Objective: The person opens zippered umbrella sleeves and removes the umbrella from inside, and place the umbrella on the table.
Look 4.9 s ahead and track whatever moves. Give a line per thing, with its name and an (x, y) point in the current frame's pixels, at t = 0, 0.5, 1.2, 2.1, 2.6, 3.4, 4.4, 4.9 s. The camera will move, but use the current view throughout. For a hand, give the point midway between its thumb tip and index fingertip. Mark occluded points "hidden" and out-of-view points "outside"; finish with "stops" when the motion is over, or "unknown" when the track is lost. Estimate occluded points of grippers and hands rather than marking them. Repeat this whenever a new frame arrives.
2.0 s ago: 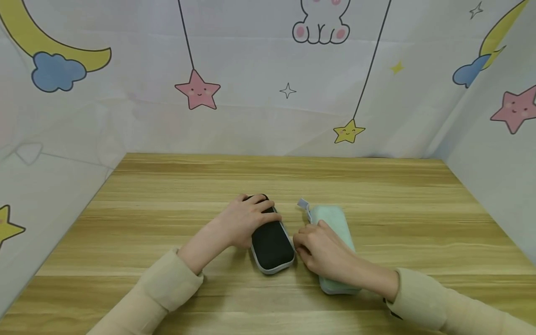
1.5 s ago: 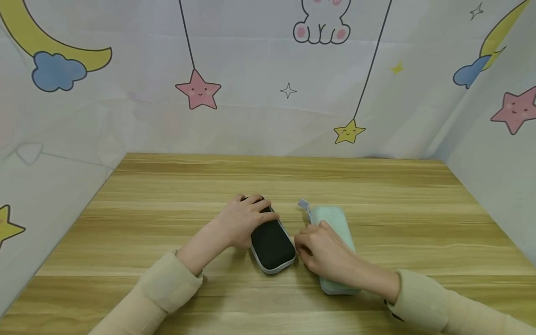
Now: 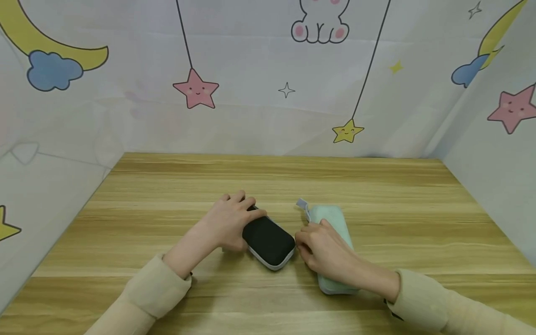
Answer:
left hand: (254, 228) (250, 226) (249, 225) (248, 226) (245, 228) (243, 230) (245, 226) (243, 223)

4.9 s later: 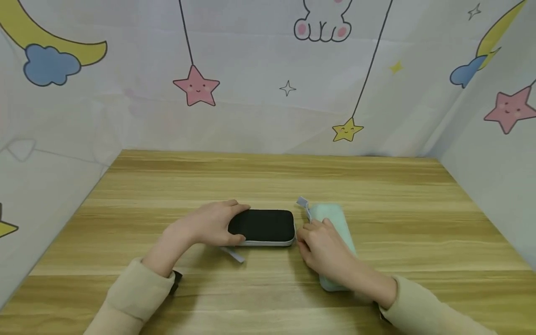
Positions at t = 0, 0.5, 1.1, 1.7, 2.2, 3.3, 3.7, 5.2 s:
right hand: (295, 244) (294, 246) (292, 248) (288, 250) (288, 250) (283, 251) (281, 251) (275, 253)

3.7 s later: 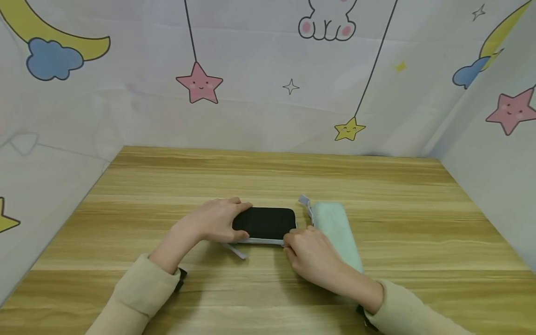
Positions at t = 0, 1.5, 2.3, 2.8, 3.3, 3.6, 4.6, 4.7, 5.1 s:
right hand: (283, 250) (277, 251) (269, 249) (267, 248) (266, 249) (265, 250) (261, 250) stops

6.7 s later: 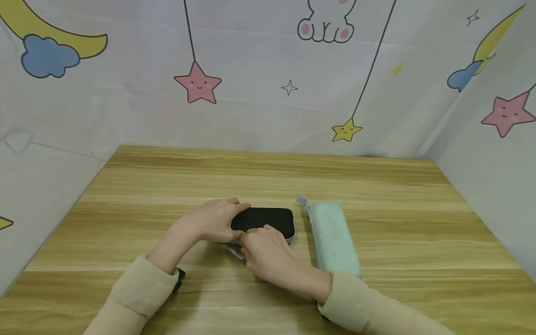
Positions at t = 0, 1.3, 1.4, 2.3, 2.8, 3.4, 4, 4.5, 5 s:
black zippered umbrella case with gray lining: (252, 225) (256, 226) (256, 226) (261, 228) (264, 229) (267, 227) stops
left hand: (242, 218) (259, 225) (259, 225) (261, 226) (264, 228) (268, 226) (268, 225) stops
right hand: (244, 249) (266, 244) (268, 243) (285, 236) (289, 229) (285, 233) (283, 239) (280, 241) (282, 250)

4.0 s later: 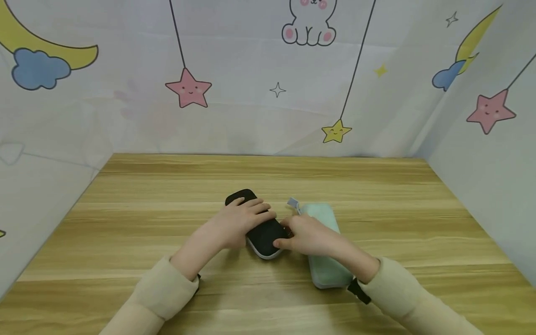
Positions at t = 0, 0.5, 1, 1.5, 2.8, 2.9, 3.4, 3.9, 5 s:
black zippered umbrella case with gray lining: (257, 224) (258, 224) (256, 223) (255, 221) (256, 222) (256, 222) (255, 221) (254, 220) (248, 219)
left hand: (257, 224) (256, 223) (256, 221) (261, 220) (276, 230) (276, 229) (271, 227) (265, 219) (243, 214)
right hand: (271, 237) (268, 239) (269, 248) (268, 243) (269, 231) (269, 231) (266, 230) stops

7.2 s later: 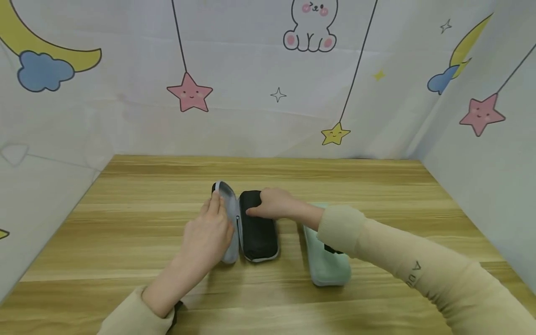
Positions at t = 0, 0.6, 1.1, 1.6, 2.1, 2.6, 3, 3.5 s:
black zippered umbrella case with gray lining: (244, 224) (241, 224) (241, 224) (240, 224) (241, 226) (236, 225) stops
black folded umbrella: (259, 224) (256, 223) (257, 224) (255, 223) (254, 216) (257, 211) (269, 211) (281, 211)
left hand: (222, 209) (218, 210) (217, 211) (215, 211) (212, 212) (207, 212) (203, 211) (208, 210)
right hand: (253, 213) (244, 222) (245, 210) (243, 202) (246, 194) (248, 187) (261, 186) (273, 191)

